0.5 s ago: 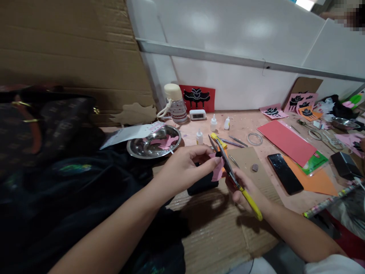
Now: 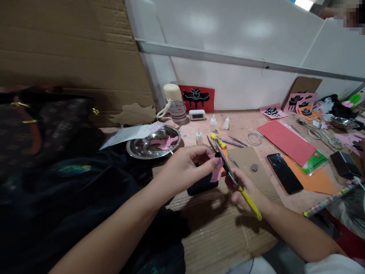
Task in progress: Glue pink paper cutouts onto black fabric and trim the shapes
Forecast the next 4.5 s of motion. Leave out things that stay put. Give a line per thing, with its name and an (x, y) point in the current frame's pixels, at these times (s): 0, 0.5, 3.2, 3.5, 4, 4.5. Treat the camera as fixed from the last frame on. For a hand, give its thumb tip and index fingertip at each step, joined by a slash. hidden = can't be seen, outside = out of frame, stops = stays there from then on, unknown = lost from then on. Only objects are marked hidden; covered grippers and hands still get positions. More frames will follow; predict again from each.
yellow-handled scissors: hidden hidden (236, 177) (236, 177) (236, 173) (251, 163)
pink paper cutout with black fabric backing: (217, 169) (217, 170) (225, 171) (225, 171) (218, 160) (223, 175)
left hand: (220, 160)/(214, 169) (221, 160)/(216, 170) (222, 159)/(219, 170) (222, 159)/(218, 170) (221, 154)/(214, 154) (229, 170)/(230, 166)

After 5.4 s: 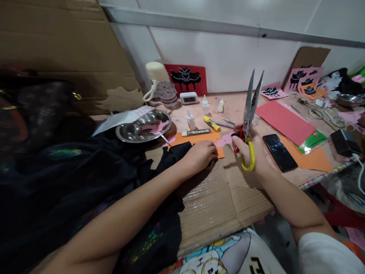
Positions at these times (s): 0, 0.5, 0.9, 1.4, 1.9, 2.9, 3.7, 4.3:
black fabric: (177, 154) (176, 153) (192, 159) (186, 155) (181, 149) (193, 169) stops
left hand: (223, 160)/(224, 152) (219, 150)/(223, 141) (234, 212)/(235, 175) (220, 178)/(220, 156) (222, 148)/(222, 135) (244, 244)/(251, 196) (243, 188)/(237, 191) (241, 220)/(241, 187)

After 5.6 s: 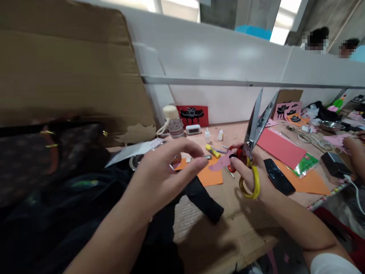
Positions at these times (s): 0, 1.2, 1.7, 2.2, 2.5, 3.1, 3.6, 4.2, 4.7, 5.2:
yellow-handled scissors: (249, 149) (234, 132) (215, 160) (217, 160) (218, 160) (218, 160) stops
pink paper cutout with black fabric backing: (222, 161) (192, 128) (173, 120) (182, 124) stops
left hand: (205, 155)/(203, 157) (197, 130)/(196, 135) (175, 121)/(178, 126) (190, 130)/(184, 134) (187, 127)/(180, 136) (187, 129)/(179, 136) (186, 130)/(178, 135) (188, 134)/(181, 136) (186, 134)/(180, 137) (187, 132)/(183, 132)
right hand: (230, 158)/(232, 149) (210, 150)/(214, 133) (202, 184)/(199, 155) (203, 181)/(200, 155) (203, 181)/(200, 155) (201, 178)/(201, 157) (200, 175)/(200, 157) (204, 172)/(201, 157) (205, 170)/(203, 156) (202, 174)/(204, 159)

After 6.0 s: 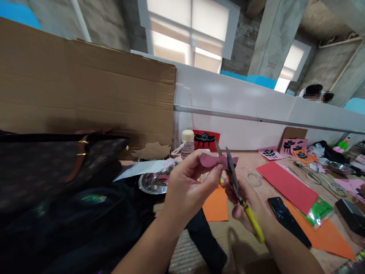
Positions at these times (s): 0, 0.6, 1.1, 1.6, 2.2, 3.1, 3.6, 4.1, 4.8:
pink paper cutout with black fabric backing: (217, 161) (217, 161) (216, 165) (217, 164) (217, 165) (211, 169) stops

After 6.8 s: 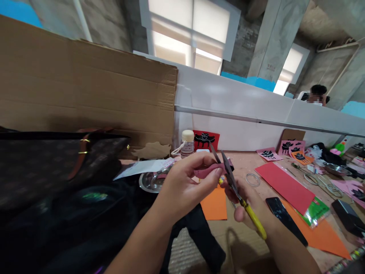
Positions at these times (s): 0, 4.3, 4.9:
pink paper cutout with black fabric backing: (211, 170) (215, 182) (215, 180)
right hand: (237, 219)/(219, 188) (229, 217)/(216, 189) (231, 212)/(218, 190)

